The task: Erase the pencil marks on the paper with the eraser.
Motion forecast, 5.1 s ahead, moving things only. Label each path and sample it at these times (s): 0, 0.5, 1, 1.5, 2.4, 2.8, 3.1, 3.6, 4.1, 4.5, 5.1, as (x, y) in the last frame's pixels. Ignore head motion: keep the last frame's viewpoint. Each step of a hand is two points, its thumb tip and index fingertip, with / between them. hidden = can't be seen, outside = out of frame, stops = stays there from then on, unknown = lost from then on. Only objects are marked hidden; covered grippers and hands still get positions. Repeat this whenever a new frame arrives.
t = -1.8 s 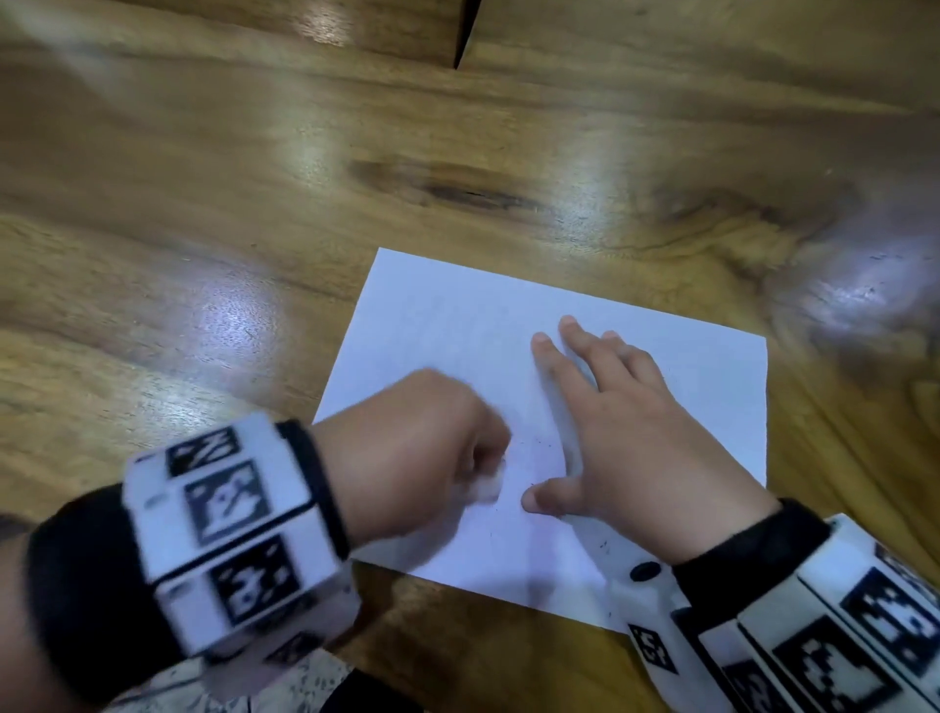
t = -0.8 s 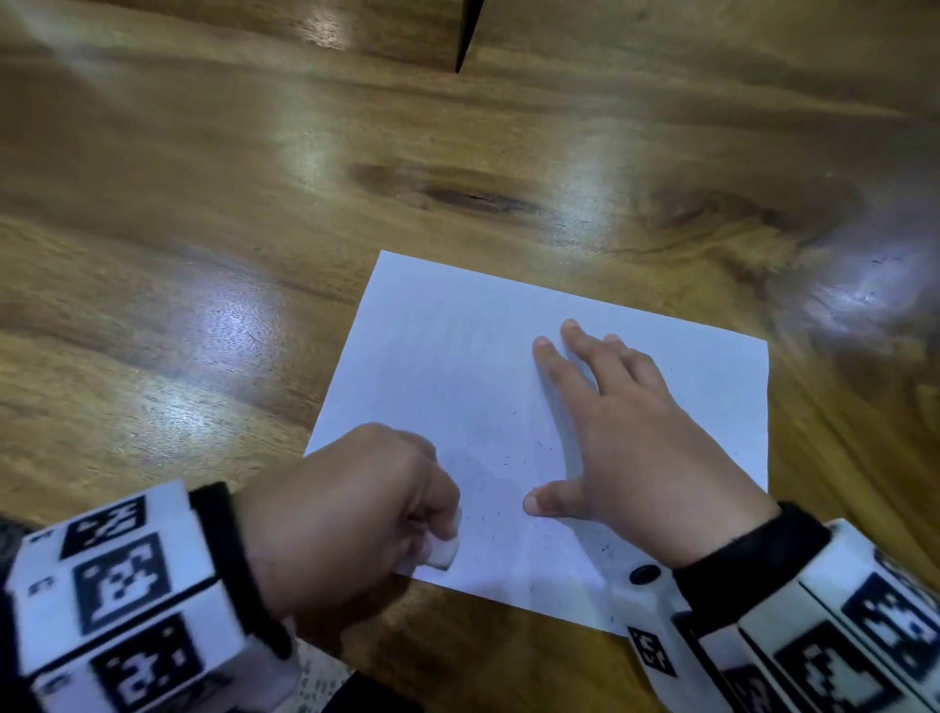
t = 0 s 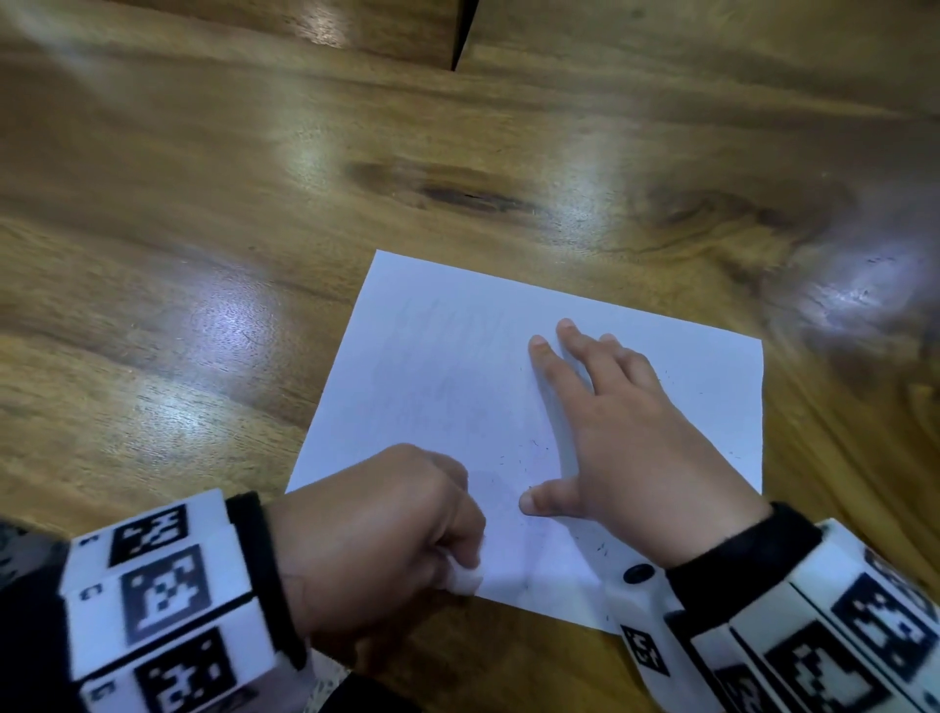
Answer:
small white eraser: (463, 578) (451, 476) (454, 392) (497, 351) (504, 306) (490, 309) (478, 358) (457, 396) (453, 437) (455, 428) (448, 445)
left hand: (490, 566)/(494, 545) (469, 476)/(454, 475) (460, 406)/(467, 389) (488, 345)/(508, 336) (508, 302)/(510, 290) (494, 320)/(493, 307) (479, 353)/(480, 348) (454, 391)/(459, 386) (459, 436)/(455, 420) (460, 428)/(442, 433) (444, 434)/(444, 432)
right hand: (505, 494)/(533, 320) (505, 492)/(533, 315) (492, 444)/(531, 288) (493, 444)/(532, 288) (493, 445)/(517, 289) stops

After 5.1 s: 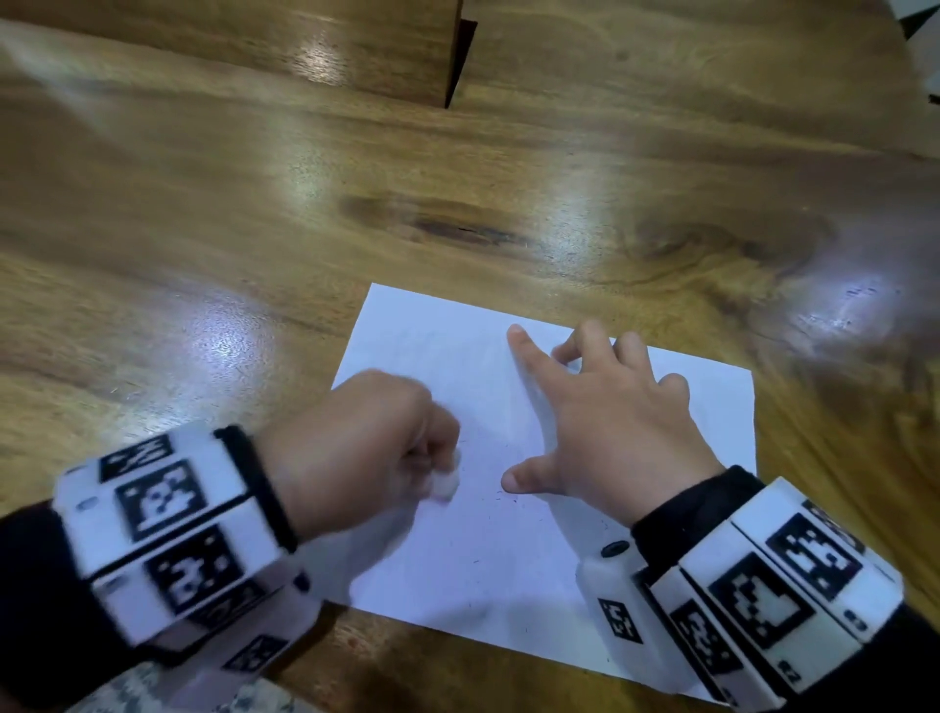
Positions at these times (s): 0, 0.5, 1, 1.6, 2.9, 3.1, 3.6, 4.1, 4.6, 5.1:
small white eraser: (444, 481) (470, 472) (461, 445) (445, 501) (422, 498) (393, 582) (403, 581) (450, 339) (446, 399) (449, 403)
left hand: (440, 469)/(440, 467) (467, 452)/(475, 449) (470, 441)/(465, 437) (468, 492)/(449, 483) (444, 488)/(429, 489) (392, 569)/(383, 581) (397, 569)/(420, 559) (448, 341)/(452, 326) (442, 383)/(454, 383) (452, 392)/(453, 387)
right hand: (489, 482)/(507, 321) (490, 481)/(508, 321) (491, 483)/(494, 330) (492, 482)/(498, 328) (490, 481)/(497, 327) (491, 480)/(497, 326) (491, 480)/(498, 323) (492, 473)/(490, 317) (468, 477)/(484, 308) (469, 476)/(487, 309)

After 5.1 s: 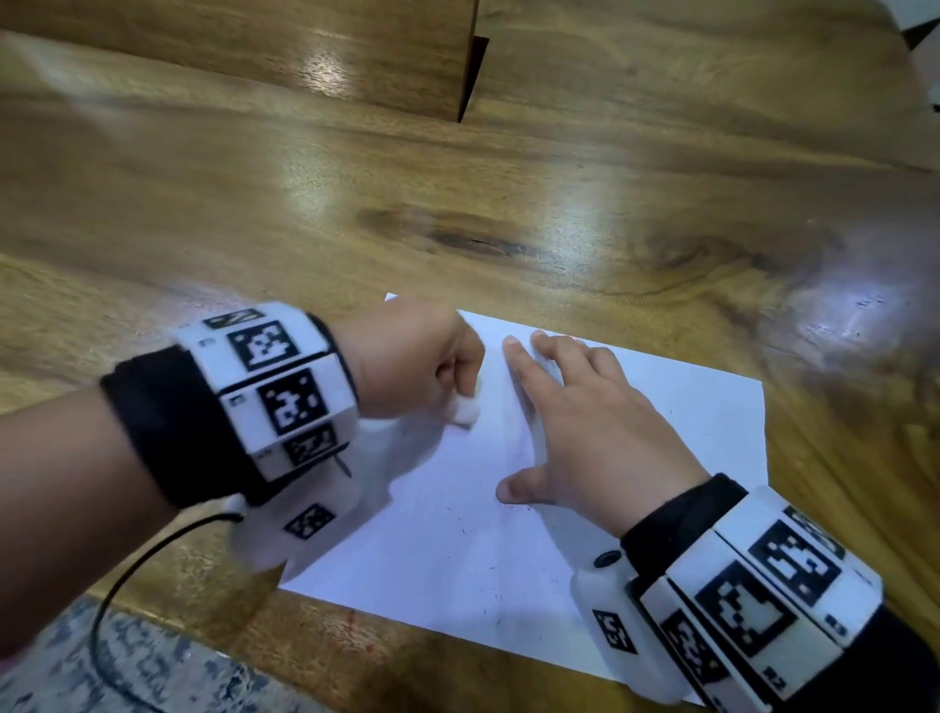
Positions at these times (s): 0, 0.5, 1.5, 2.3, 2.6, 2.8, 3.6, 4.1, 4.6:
small white eraser: (464, 412) (445, 449) (421, 500) (430, 488) (418, 524) (413, 540) (394, 519) (392, 459) (450, 354)
left hand: (467, 401)/(468, 396) (456, 443)/(451, 431) (439, 502)/(441, 477) (457, 484)/(430, 480) (436, 522)/(440, 495) (431, 539)/(418, 533) (406, 510)/(395, 510) (400, 468)/(415, 438) (460, 346)/(455, 335)
right hand: (483, 484)/(501, 320) (485, 484)/(501, 322) (484, 485)/(501, 324) (486, 486)/(501, 326) (485, 486)/(502, 325) (485, 486)/(502, 325) (485, 487)/(502, 325) (464, 484)/(488, 330) (460, 486)/(500, 322)

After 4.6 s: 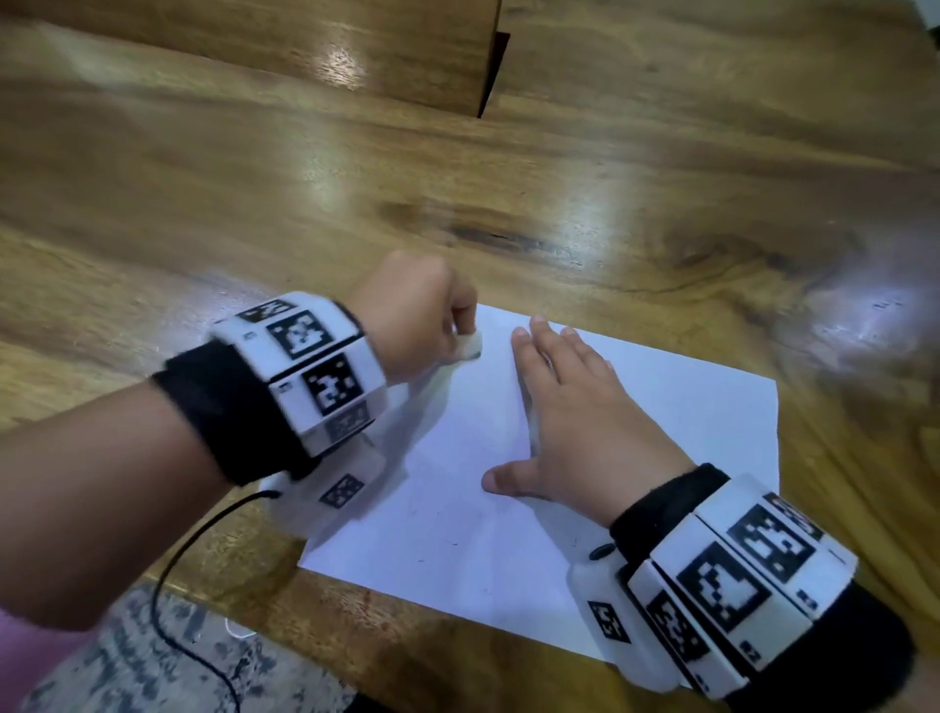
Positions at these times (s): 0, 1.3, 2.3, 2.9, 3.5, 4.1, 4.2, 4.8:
small white eraser: (467, 345) (453, 341) (423, 402) (420, 432) (445, 414) (416, 521) (402, 538) (420, 456)
left hand: (477, 338)/(472, 328) (447, 348)/(457, 342) (432, 408)/(424, 404) (436, 430)/(412, 434) (462, 404)/(446, 408) (428, 518)/(398, 522) (417, 533)/(415, 514) (451, 459)/(428, 451)
right hand: (474, 475)/(517, 316) (472, 475)/(495, 309) (470, 476)/(492, 312) (468, 481)/(492, 312) (488, 477)/(482, 329) stops

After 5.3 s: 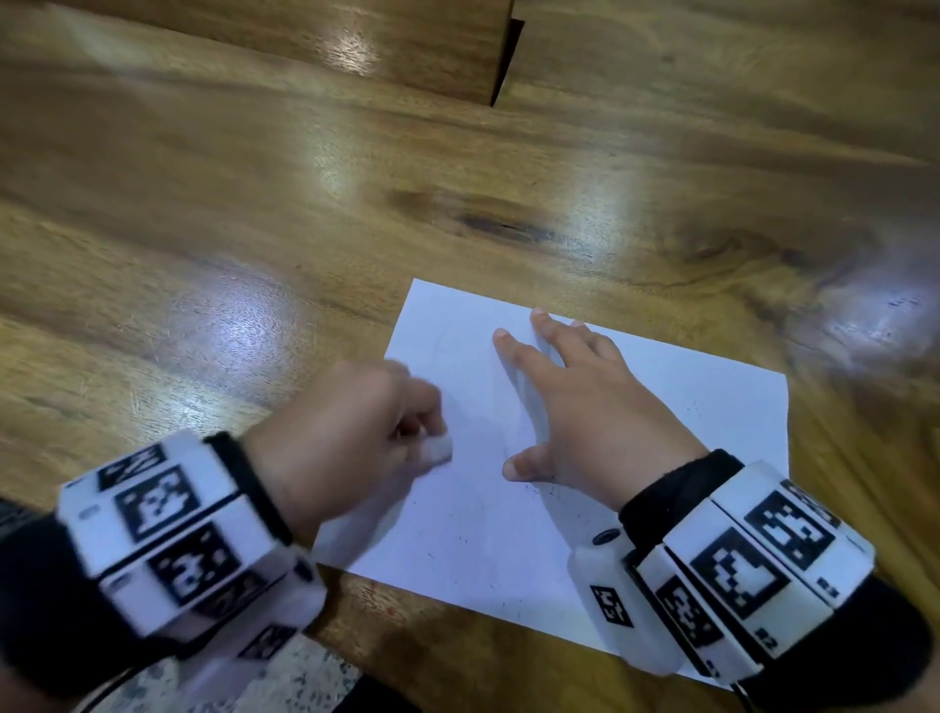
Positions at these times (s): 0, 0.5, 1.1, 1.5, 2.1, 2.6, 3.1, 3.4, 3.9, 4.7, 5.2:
small white eraser: (436, 448) (460, 456) (398, 533) (462, 292) (457, 348) (426, 381) (447, 307) (444, 313) (433, 340) (463, 314) (454, 333)
left hand: (465, 454)/(442, 446) (482, 452)/(469, 443) (408, 533)/(402, 522) (468, 290)/(464, 278) (453, 351)/(450, 346) (413, 379)/(425, 377) (444, 308)/(452, 297) (441, 315)/(445, 302) (436, 344)/(437, 338) (462, 314)/(467, 302) (456, 332)/(463, 318)
right hand: (496, 468)/(490, 318) (497, 470)/(491, 321) (495, 467)/(484, 309) (498, 472)/(486, 302) (498, 471)/(488, 301) (496, 470)/(485, 303) (477, 438)/(473, 297) (476, 431)/(466, 290) (478, 430)/(467, 291) (478, 430)/(472, 290) (485, 438)/(473, 296)

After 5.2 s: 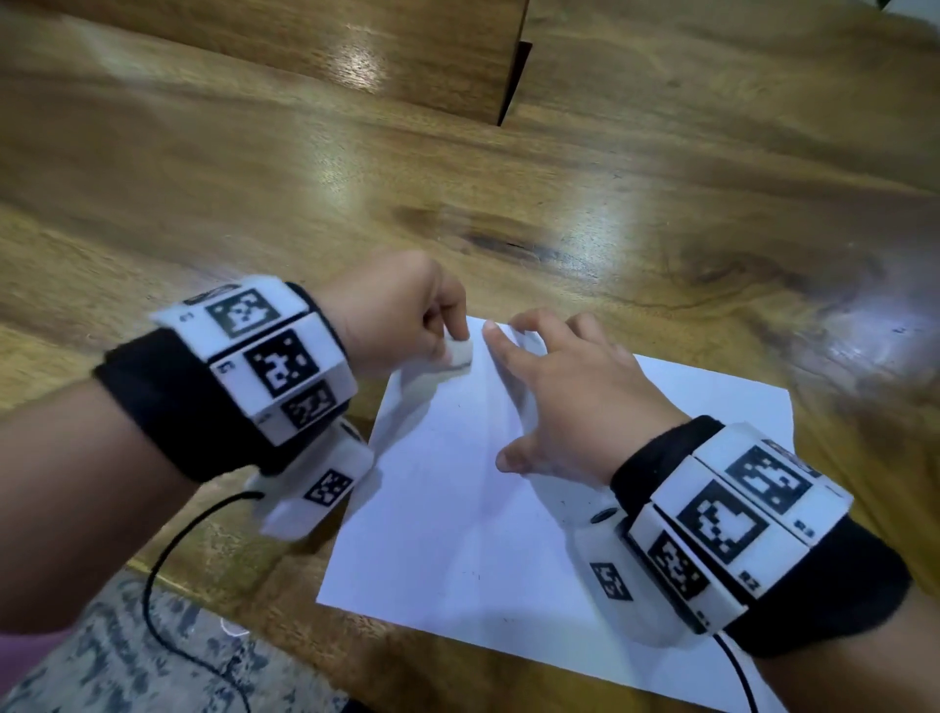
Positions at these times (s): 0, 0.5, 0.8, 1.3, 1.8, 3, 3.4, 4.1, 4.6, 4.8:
small white eraser: (458, 351) (437, 447) (446, 446) (427, 452) (421, 463) (453, 464) (424, 478) (430, 602) (422, 587) (427, 364)
left hand: (460, 350)/(468, 337) (445, 449)/(439, 444) (460, 446)/(441, 442) (446, 453)/(415, 459) (449, 460)/(411, 461) (476, 464)/(457, 451) (446, 486)/(434, 462) (421, 591)/(449, 579) (418, 575)/(435, 561) (428, 366)/(432, 353)

